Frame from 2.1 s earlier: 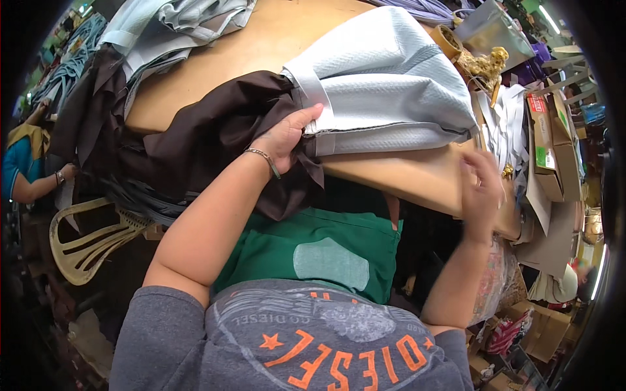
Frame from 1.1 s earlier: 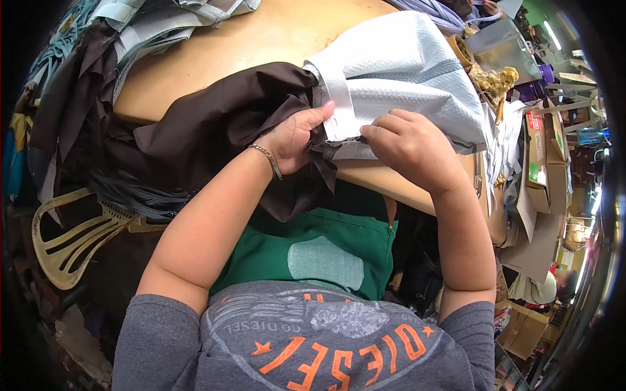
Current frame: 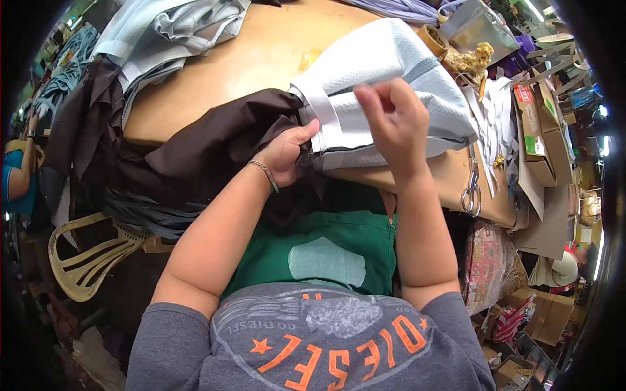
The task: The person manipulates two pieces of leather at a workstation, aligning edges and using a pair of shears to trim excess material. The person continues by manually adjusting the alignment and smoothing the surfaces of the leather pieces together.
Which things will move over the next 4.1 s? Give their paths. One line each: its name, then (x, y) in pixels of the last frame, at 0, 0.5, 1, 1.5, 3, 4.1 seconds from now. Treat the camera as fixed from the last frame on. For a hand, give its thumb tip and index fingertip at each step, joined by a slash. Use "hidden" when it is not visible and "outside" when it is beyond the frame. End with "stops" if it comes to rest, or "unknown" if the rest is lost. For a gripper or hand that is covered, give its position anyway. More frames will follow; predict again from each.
large metal shears: (473, 174) (473, 174) (473, 174) (473, 174) (463, 204) (394, 168)
left hand: (318, 119)/(338, 127) (318, 116)/(337, 125) (319, 115)/(339, 122) (316, 115)/(335, 125) (308, 100)/(328, 113) (306, 98)/(326, 114)
right hand: (356, 95)/(370, 105) (327, 179)/(323, 156) (333, 171)/(341, 156) (322, 183)/(331, 155) (445, 240)/(451, 239) (417, 221)/(436, 191)

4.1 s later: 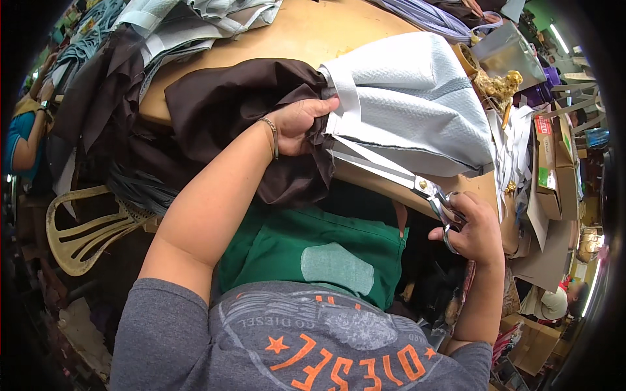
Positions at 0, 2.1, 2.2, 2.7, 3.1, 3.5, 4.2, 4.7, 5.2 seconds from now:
large metal shears: (421, 185) (424, 201) (424, 202) (416, 188) (411, 183) (404, 174) (405, 160) (497, 199) (491, 173)
left hand: (336, 99)/(354, 118) (343, 117)/(348, 128) (342, 118)/(347, 128) (341, 118)/(345, 129) (340, 117)/(347, 130) (340, 117)/(346, 132) (333, 114)/(346, 129) (330, 111)/(343, 124) (324, 112)/(338, 124)
right hand: (430, 237)/(452, 210) (433, 249)/(456, 220) (434, 251)/(457, 221) (427, 244)/(448, 212) (423, 238)/(444, 209) (418, 227)/(439, 198) (416, 201)/(421, 190) (484, 211)/(489, 214) (484, 199)/(489, 196)

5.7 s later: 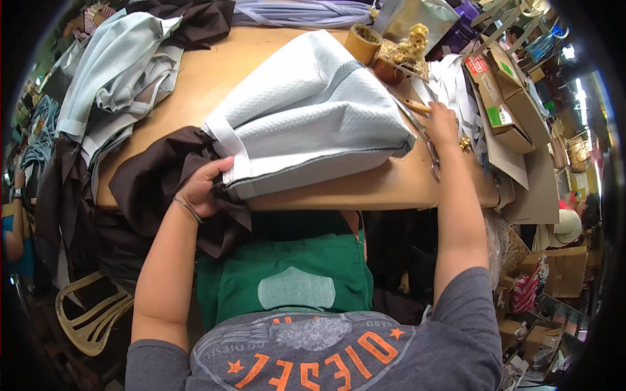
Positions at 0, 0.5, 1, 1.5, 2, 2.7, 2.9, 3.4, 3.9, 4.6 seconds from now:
white leather bag with brown lining: (269, 135) (271, 140) (273, 139) (282, 142) (281, 140) (278, 129) (281, 129) (286, 131) (280, 146) (278, 148)
small wooden-handled brush: (423, 108) (460, 85) (426, 73) stops
left hand: (230, 158)/(250, 163) (229, 162)/(251, 169) (233, 156)/(255, 162) (272, 167)/(288, 171) (265, 164)/(283, 172) (262, 161)/(268, 161) (263, 157)/(270, 158) (274, 155)/(282, 155) (266, 191)/(259, 184) (266, 190)/(247, 181)
right hand: (435, 118)/(430, 109) (470, 89)/(464, 79) (456, 81)/(453, 67) (290, 193)/(290, 188) (278, 191)/(288, 186) (286, 186)/(284, 181) (287, 185)/(286, 180) (290, 185)/(288, 180) (290, 200)/(277, 185) (289, 209)/(278, 193)

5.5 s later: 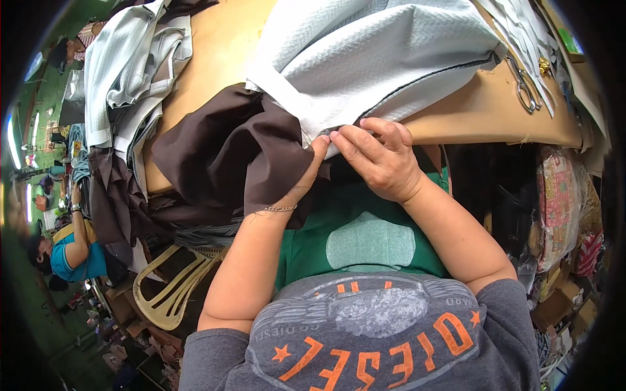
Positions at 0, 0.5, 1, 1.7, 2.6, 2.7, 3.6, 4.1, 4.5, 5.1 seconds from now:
white leather bag with brown lining: (323, 86) (313, 82) (315, 73) (318, 78) (316, 66) (314, 66) (324, 70) (327, 74) (323, 75) (327, 64)
left hand: (324, 138)/(300, 125) (317, 151)/(297, 125) (318, 124)/(301, 115) (319, 129)/(291, 105) (314, 115)/(273, 97) (314, 117)/(271, 96) (330, 132)/(301, 99) (309, 133)/(290, 120) (234, 233)/(261, 197) (324, 127)/(325, 96)
right hand: (352, 155)/(341, 137) (343, 137)/(336, 125) (335, 134)/(342, 128) (340, 131)/(344, 127) (342, 141)/(327, 120) (340, 141)/(323, 119) (370, 132)/(355, 115) (356, 148)/(344, 129) (353, 154)/(338, 130) (355, 148)/(345, 126)

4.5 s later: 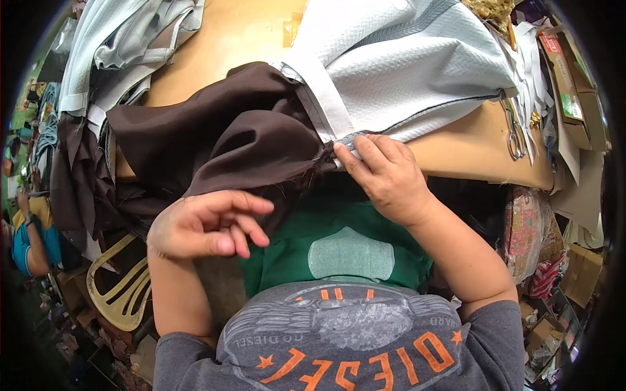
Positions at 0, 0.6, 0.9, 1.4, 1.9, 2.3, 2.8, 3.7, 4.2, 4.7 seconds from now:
white leather bag with brown lining: (354, 90) (359, 81) (368, 65) (350, 71) (347, 65) (366, 83) (352, 70) (341, 86) (338, 88) (331, 89)
left hand: (240, 247)/(265, 207) (333, 140)/(343, 109) (381, 112)/(385, 69) (341, 65)/(337, 59) (322, 46)/(322, 41) (356, 98)/(359, 76) (346, 97)/(348, 75) (341, 161)/(340, 101) (336, 153)/(338, 94) (338, 149)/(339, 90)
right hand: (359, 173)/(349, 147) (363, 168)/(357, 145) (412, 169)/(407, 153) (392, 145)/(392, 132) (371, 112)/(369, 110) (405, 160)/(421, 142) (347, 162)/(352, 120) (371, 162)/(360, 138) (372, 173)/(365, 149) (362, 131)/(358, 121)

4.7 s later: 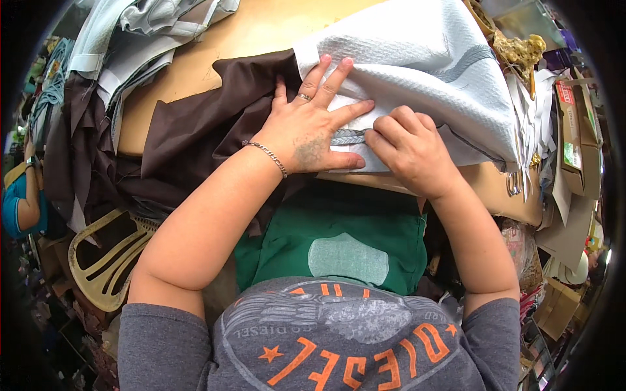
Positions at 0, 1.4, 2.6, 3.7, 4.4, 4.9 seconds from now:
white leather bag with brown lining: (362, 103) (359, 98) (365, 99) (360, 84) (361, 99) (356, 97)
left hand: (355, 160)/(366, 104) (348, 150)/(365, 105) (357, 165)/(367, 106) (374, 117)/(370, 98) (374, 170)/(381, 111) (376, 171)/(385, 112)
right hand: (383, 149)/(381, 139) (363, 161)/(357, 139) (417, 136)/(418, 128) (374, 183)/(374, 165) (403, 170)/(402, 159) (401, 163)/(399, 149)

